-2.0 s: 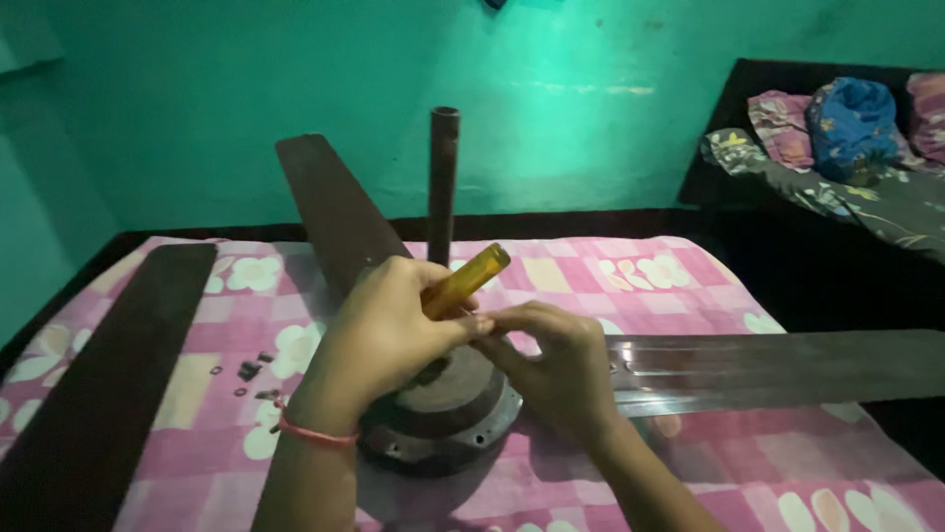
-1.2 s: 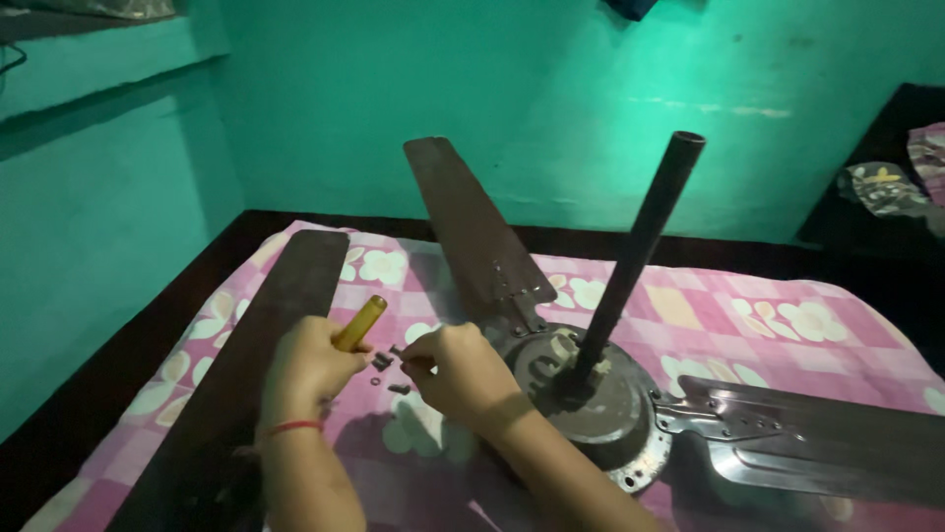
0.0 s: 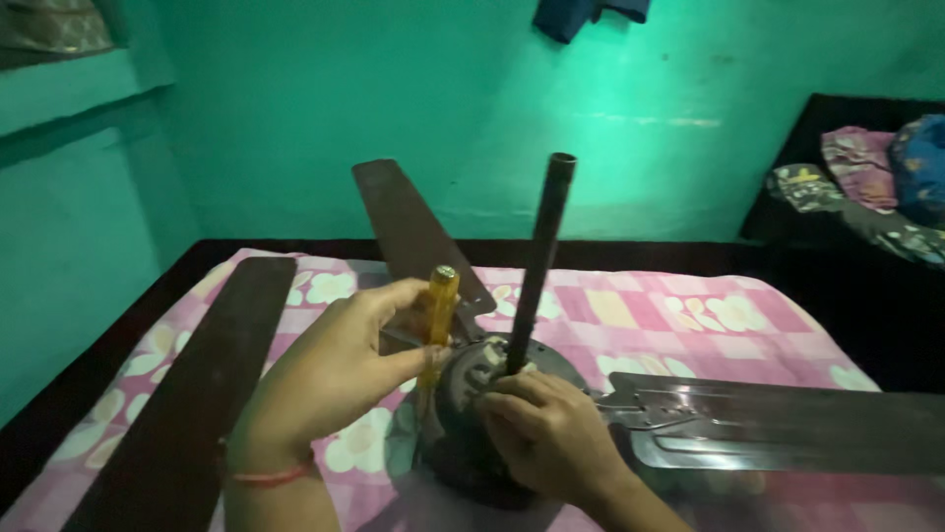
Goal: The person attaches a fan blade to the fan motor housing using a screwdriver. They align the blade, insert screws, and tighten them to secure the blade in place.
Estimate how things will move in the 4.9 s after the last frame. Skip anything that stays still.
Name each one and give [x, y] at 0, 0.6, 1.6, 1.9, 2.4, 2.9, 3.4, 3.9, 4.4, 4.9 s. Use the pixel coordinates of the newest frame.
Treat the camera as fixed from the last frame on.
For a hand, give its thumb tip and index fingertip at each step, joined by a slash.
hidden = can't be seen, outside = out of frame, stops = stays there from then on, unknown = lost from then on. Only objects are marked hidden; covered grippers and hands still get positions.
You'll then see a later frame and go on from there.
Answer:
yellow-handled screwdriver: [436, 337] [596, 309] [619, 292] [630, 295] [634, 291] [609, 283] [609, 288] [623, 297] [617, 290] [623, 303]
left hand: [463, 351]/[478, 298] [611, 310]/[597, 210] [631, 296]/[627, 209] [645, 299]/[642, 214] [654, 295]/[655, 216] [627, 290]/[623, 206] [608, 289]/[624, 206] [635, 304]/[643, 222] [635, 297]/[632, 213] [636, 305]/[637, 221]
right hand: [489, 417]/[485, 404] [587, 419]/[573, 391] [591, 406]/[585, 393] [592, 404]/[586, 392] [592, 405]/[589, 392] [587, 399]/[585, 390] stops

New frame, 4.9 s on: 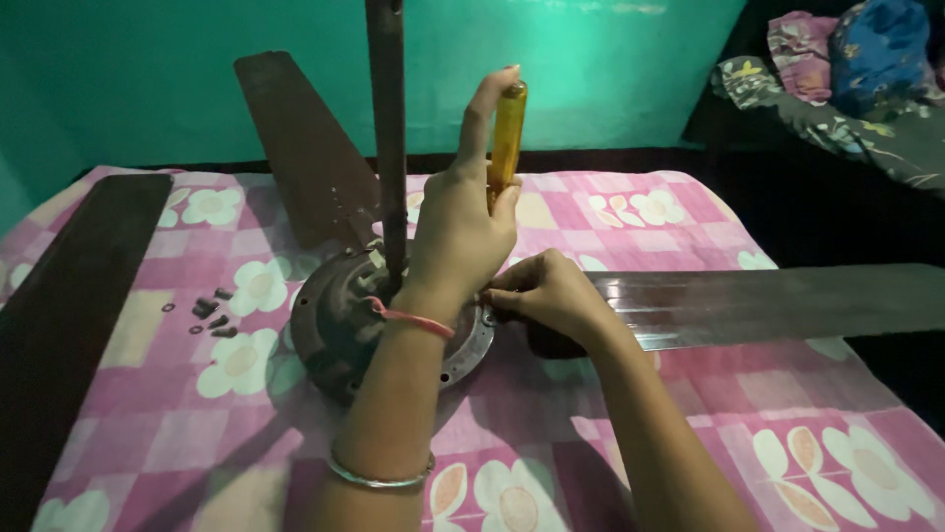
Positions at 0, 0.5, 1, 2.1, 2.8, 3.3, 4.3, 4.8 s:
yellow-handled screwdriver: [501, 180] [516, 181] [497, 180] [511, 171] [523, 177] [520, 173] [507, 172] [505, 172]
left hand: [521, 185]/[501, 74] [548, 187]/[522, 74] [512, 185]/[494, 78] [520, 180]/[521, 74] [548, 180]/[545, 78] [532, 179]/[536, 75] [529, 172]/[526, 78] [533, 173]/[519, 71]
right hand: [489, 294]/[489, 294] [493, 295]/[493, 293] [495, 297]/[499, 291] [493, 293]/[495, 285] [492, 295]/[496, 290] [495, 295]/[490, 289] [493, 329]/[489, 288] [534, 392]/[519, 272]

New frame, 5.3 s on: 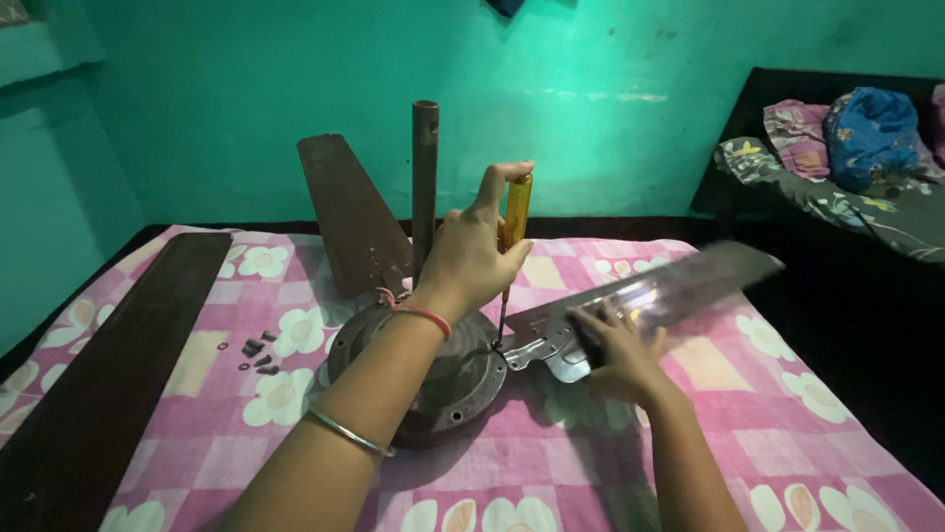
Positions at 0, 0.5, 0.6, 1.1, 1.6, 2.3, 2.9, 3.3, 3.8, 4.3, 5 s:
glossy brown metal fan blade: [654, 299] [631, 288] [631, 288] [630, 289] [630, 288] [633, 294] [636, 292] [651, 308] [652, 304] stops
right hand: [579, 394]/[569, 310] [624, 324]/[597, 318] [588, 322]/[571, 322] [575, 327]/[561, 324] [572, 328]/[562, 323] [577, 338]/[569, 336] [574, 331]/[560, 328] [585, 337]/[576, 333] [585, 336]/[574, 329] [580, 340]/[573, 336] [581, 341]/[576, 337]

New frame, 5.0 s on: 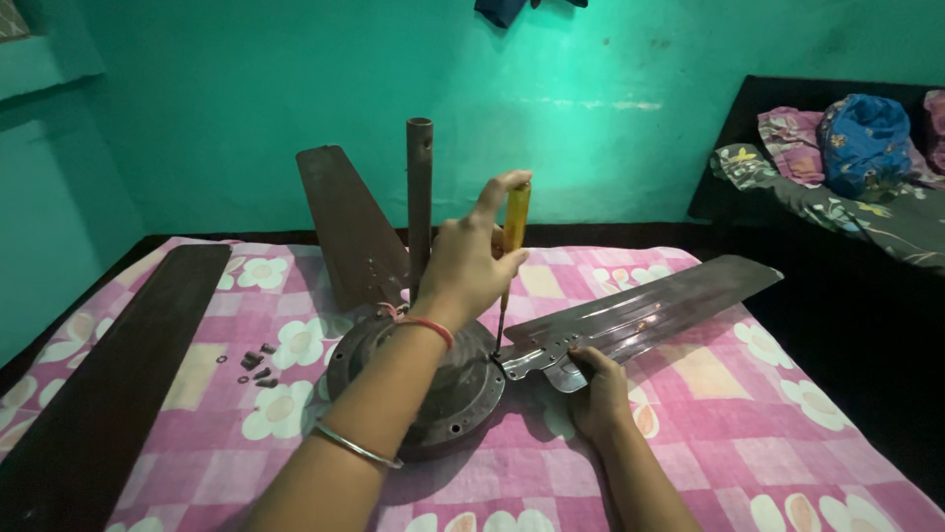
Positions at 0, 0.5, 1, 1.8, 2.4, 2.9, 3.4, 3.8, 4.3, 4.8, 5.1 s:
yellow-handled screwdriver: [512, 250] [511, 242] [510, 246] [532, 241] [520, 244] [522, 239] [522, 243] [520, 242] [519, 238] [512, 242] [512, 247]
left hand: [525, 254]/[522, 176] [520, 239]/[519, 167] [533, 238]/[516, 167] [547, 228]/[540, 172] [545, 232]/[535, 174] [546, 238]/[536, 172] [540, 228]/[544, 173] [550, 224]/[533, 172] [542, 233]/[531, 173] [530, 233]/[518, 172] [519, 235]/[521, 168]

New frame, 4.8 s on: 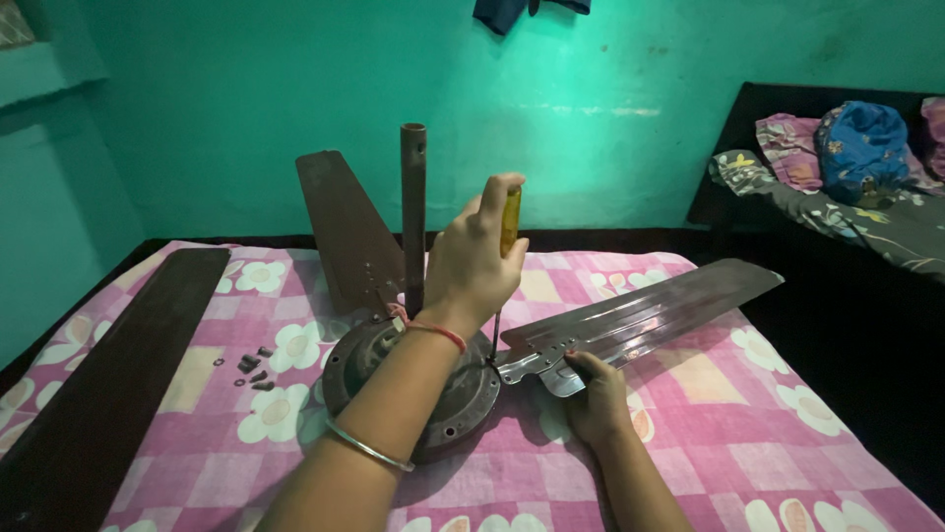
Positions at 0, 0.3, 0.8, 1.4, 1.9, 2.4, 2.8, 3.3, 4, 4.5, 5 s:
left hand: [526, 241]/[514, 181] [515, 243]/[517, 176] [543, 248]/[524, 180] [535, 247]/[529, 178] [537, 245]/[527, 184] [541, 239]/[542, 186] [550, 237]/[542, 177] [546, 241]/[537, 178] [544, 237]/[532, 186] [539, 239]/[528, 185] [527, 229]/[530, 172]

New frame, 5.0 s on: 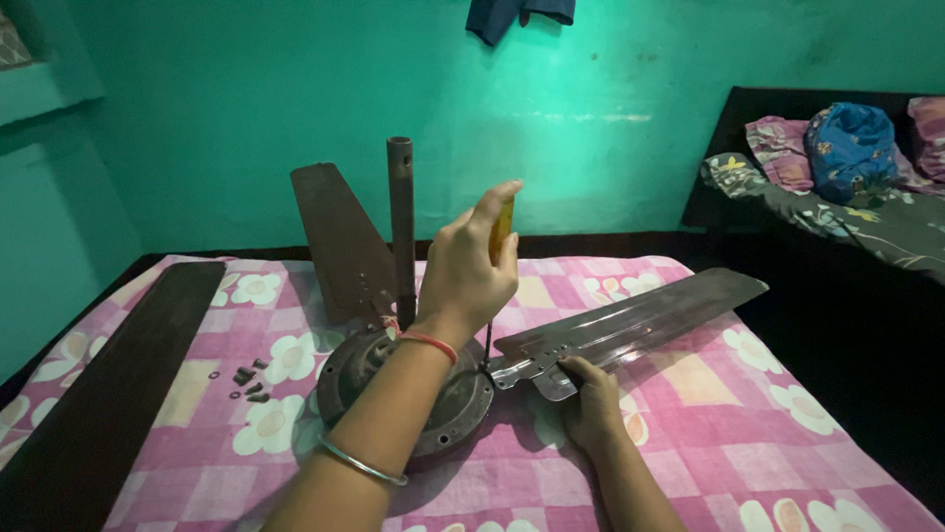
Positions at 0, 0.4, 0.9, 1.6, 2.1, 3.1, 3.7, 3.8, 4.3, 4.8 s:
yellow-handled screwdriver: [496, 257] [498, 254] [505, 255] [504, 257] [508, 257] [503, 262] [512, 326] [506, 339] [485, 338] [300, 311]
left hand: [518, 235]/[520, 179] [523, 230]/[509, 183] [540, 246]/[519, 186] [542, 239]/[519, 181] [540, 248]/[518, 189] [532, 248]/[514, 176] [508, 343]/[496, 336] [495, 348]/[492, 343] [504, 348]/[492, 343] [336, 344]/[330, 332]

